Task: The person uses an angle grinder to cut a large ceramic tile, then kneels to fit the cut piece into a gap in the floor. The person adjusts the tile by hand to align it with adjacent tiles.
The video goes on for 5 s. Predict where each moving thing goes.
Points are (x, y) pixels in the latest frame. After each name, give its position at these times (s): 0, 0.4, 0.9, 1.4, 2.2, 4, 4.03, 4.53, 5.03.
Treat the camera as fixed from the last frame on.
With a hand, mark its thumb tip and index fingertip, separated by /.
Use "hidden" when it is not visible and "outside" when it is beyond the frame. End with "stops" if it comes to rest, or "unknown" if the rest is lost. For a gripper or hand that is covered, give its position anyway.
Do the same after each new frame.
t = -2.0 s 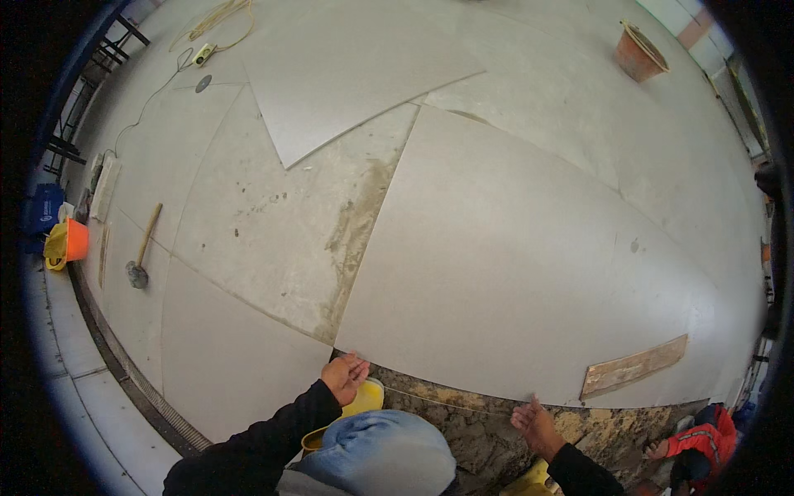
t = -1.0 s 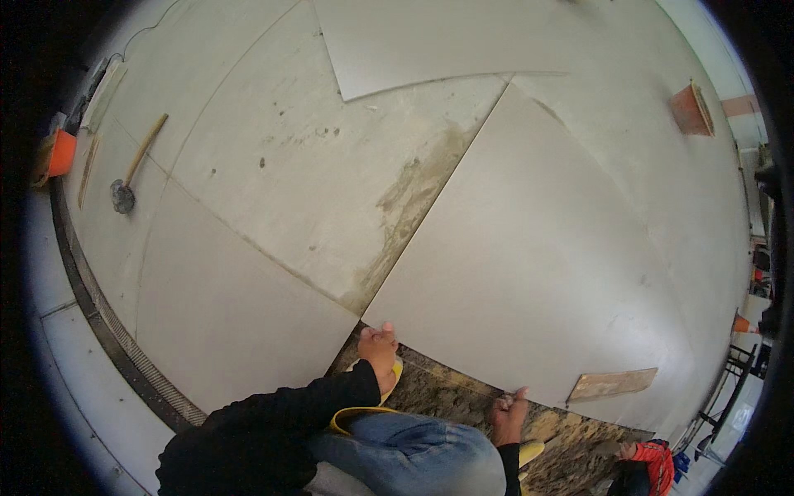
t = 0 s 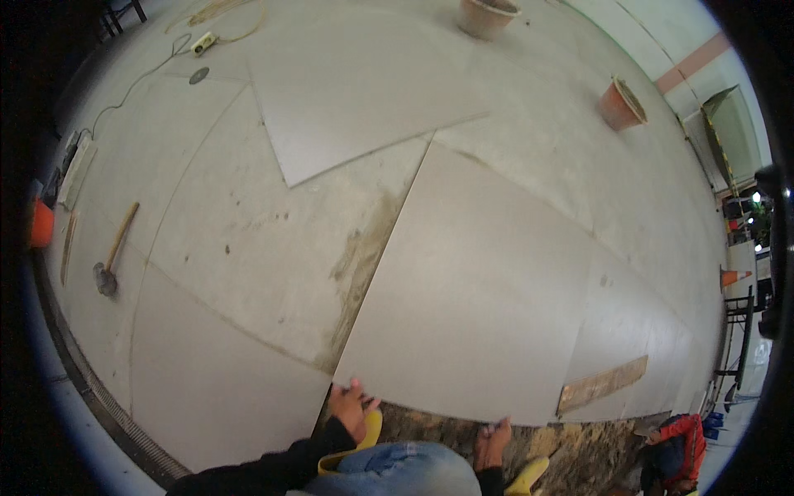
large beige ceramic tile: (469, 285) (478, 303) (473, 300) (478, 300) (470, 295) (479, 298) (477, 295) (473, 296) (483, 293)
left hand: (355, 376)/(355, 379) (335, 369)/(344, 373) (340, 368)/(346, 371) (333, 369)/(350, 375) (333, 368)/(359, 372) (327, 368)/(348, 377) (326, 367)/(347, 376) (322, 357)/(329, 367) (316, 347)/(320, 356)
right hand: (511, 416)/(501, 419) (518, 419)/(507, 414) (518, 413)/(506, 401) (535, 417)/(525, 404) (535, 415)/(524, 407) (522, 411)/(510, 409) (522, 411)/(510, 410) (517, 409)/(502, 410) (511, 407)/(492, 420)

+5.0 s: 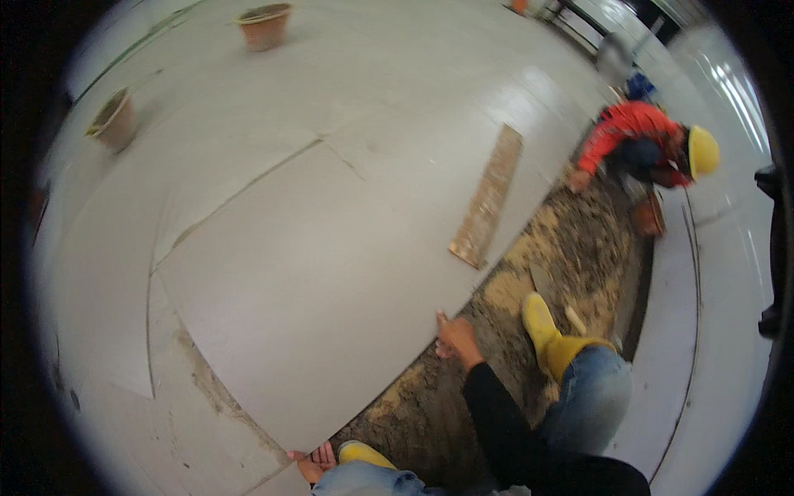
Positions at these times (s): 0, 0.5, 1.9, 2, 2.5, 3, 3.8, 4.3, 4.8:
large beige ceramic tile: (304, 285) (321, 282) (278, 308) (280, 308) (282, 299) (291, 296) (285, 288) (248, 309) (227, 298)
left hand: (281, 450)/(302, 445) (277, 447)/(300, 448) (319, 433)/(332, 429) (320, 431)/(334, 425) (323, 427)/(336, 423) (309, 446)/(335, 428) (308, 446)/(335, 428) (161, 386)/(146, 387) (161, 361)/(144, 365)
right hand: (438, 313)/(443, 336) (433, 309)/(437, 340) (376, 302)/(398, 310) (352, 320)/(377, 324) (379, 403)/(390, 387) (389, 358)/(400, 379) (402, 352)/(408, 374) (228, 317)/(217, 290) (192, 297)/(188, 264)

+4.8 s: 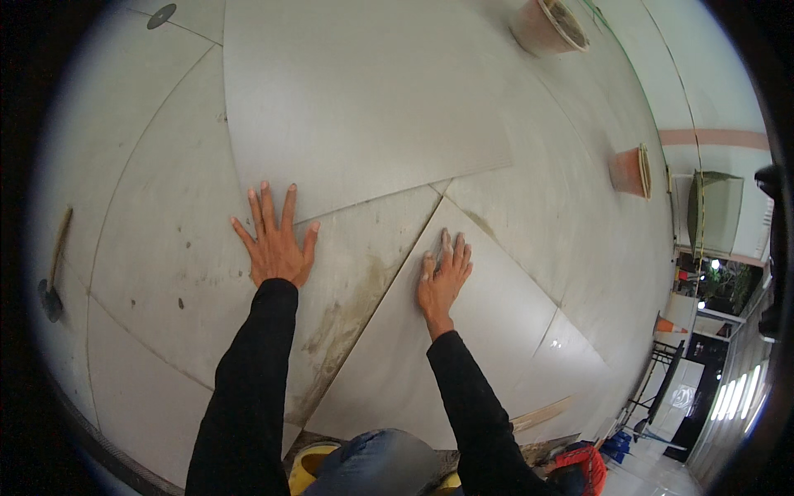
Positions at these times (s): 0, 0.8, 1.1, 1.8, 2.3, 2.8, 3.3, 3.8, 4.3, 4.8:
large beige ceramic tile: (447, 325) (461, 319) (469, 320) (470, 342) (460, 342) (444, 338) stops
left hand: (314, 223)/(290, 186) (307, 234)/(287, 198) (301, 234)/(283, 199) unknown
right hand: (417, 254)/(449, 233) (425, 234)/(452, 213) (423, 229)/(449, 211) (426, 236)/(454, 213) (389, 276)/(433, 250) (401, 349)/(443, 323) (437, 419)/(439, 412) (432, 486)/(436, 482) (507, 419)/(518, 411) (516, 207)/(532, 206)

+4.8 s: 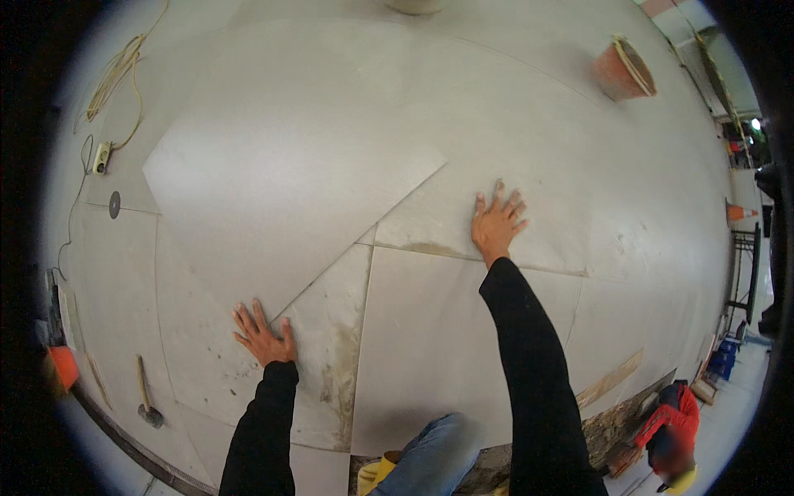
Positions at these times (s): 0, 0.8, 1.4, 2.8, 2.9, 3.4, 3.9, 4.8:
large beige ceramic tile: (469, 350) (469, 350) (469, 350) (468, 345) (467, 342) (463, 341) (453, 343) (457, 344)
left hand: (285, 318)/(254, 301) (287, 329)/(257, 310) (273, 320)/(243, 304) (311, 363)/(321, 332) (312, 365)/(332, 343) (342, 397)/(345, 357) (359, 404)/(360, 364) (359, 405)/(361, 365)

